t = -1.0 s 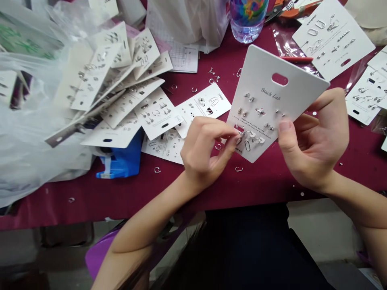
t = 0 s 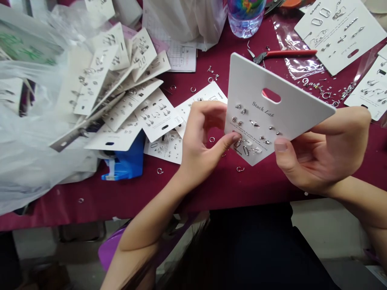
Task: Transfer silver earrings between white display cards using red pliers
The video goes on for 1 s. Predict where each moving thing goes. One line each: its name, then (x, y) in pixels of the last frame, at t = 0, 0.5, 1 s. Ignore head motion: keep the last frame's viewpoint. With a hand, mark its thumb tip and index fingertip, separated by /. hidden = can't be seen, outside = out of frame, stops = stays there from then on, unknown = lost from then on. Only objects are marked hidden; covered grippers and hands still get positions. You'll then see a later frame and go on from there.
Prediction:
white Stack Lab earring card: (266, 110) (236, 110) (240, 116)
small silver hoop earring: (239, 139) (249, 132) hidden
left hand: (246, 141)/(232, 114) (242, 143)/(239, 135) (252, 153)/(236, 140)
right hand: (272, 140)/(266, 142) (251, 149)/(253, 150) (249, 156)/(252, 165)

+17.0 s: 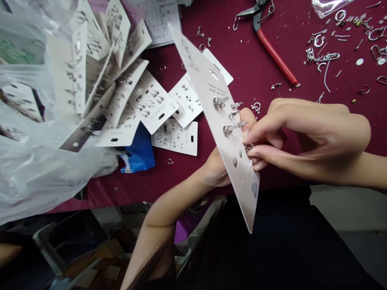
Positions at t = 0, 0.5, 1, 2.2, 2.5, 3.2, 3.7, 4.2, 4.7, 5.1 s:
white Stack Lab earring card: hidden hidden (252, 63) (261, 69) (260, 73) hidden (352, 57) (263, 109) stops
red-handled pliers: (261, 14) (261, 14) (261, 14) (261, 14) (261, 14) (261, 14) (261, 14) (261, 14) (261, 14) outside
small silver hoop earring: (249, 147) (249, 147) (246, 118) (246, 115) (241, 112) hidden hidden (226, 77) (217, 122) (198, 121)

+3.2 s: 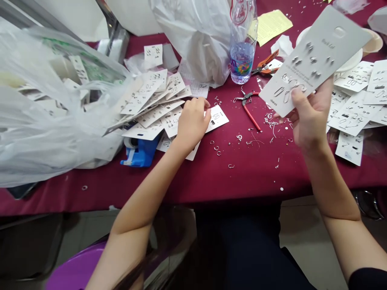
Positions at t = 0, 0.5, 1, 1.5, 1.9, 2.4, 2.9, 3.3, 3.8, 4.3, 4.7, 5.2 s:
white Stack Lab earring card: (313, 61) (274, 123) (240, 138) stops
red-handled pliers: (248, 100) (248, 100) (248, 100) (248, 100) (245, 97) (223, 94) (224, 139) (223, 138) (229, 142) (229, 147) (233, 154) (232, 158)
small silver hoop earring: hidden hidden (226, 118) (219, 133) (213, 128) (213, 122) (211, 127) (218, 132) (220, 135) (217, 145) (220, 155) (220, 159)
left hand: (207, 111)/(209, 109) (213, 105)/(214, 102) (226, 118)/(224, 118) (223, 134)/(218, 131) (219, 131)/(216, 127) (217, 126)/(218, 120) (214, 128)/(217, 126) (214, 128)/(221, 127) (214, 133)/(218, 127) (214, 143)/(212, 139) (214, 141)/(203, 155) (215, 147)/(196, 156)
right hand: (290, 89)/(306, 48) (274, 138)/(277, 118) (256, 126)/(254, 118) (249, 121)/(261, 92) (250, 111)/(260, 98) (245, 112)/(240, 115) (233, 155)/(236, 157) (232, 155)/(235, 159) (235, 156)/(239, 156) (237, 156)/(235, 156) (240, 161)/(238, 161) (235, 166)/(240, 172)

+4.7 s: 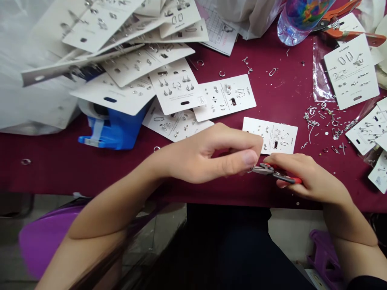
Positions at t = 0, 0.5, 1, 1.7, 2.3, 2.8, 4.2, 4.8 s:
red-handled pliers: (273, 172) (272, 181) (296, 160) (288, 85) (296, 90) stops
small silver hoop earring: (252, 168) (253, 177) (258, 161) (261, 133) (264, 158) (267, 161) (257, 128) (255, 120)
left hand: (271, 167)/(234, 176) (268, 176)/(224, 179) (272, 157)/(246, 178) (273, 135)/(258, 130) (285, 159)/(261, 151) (279, 159)/(265, 151) (272, 127)/(250, 123) (265, 123)/(252, 120)
right hand: (271, 175)/(267, 175) (268, 187)/(269, 191) (313, 184)/(278, 163) (277, 107)/(286, 85) (257, 159)/(273, 158) (264, 176)/(273, 164) (281, 110)/(301, 72) (271, 139)/(280, 132)

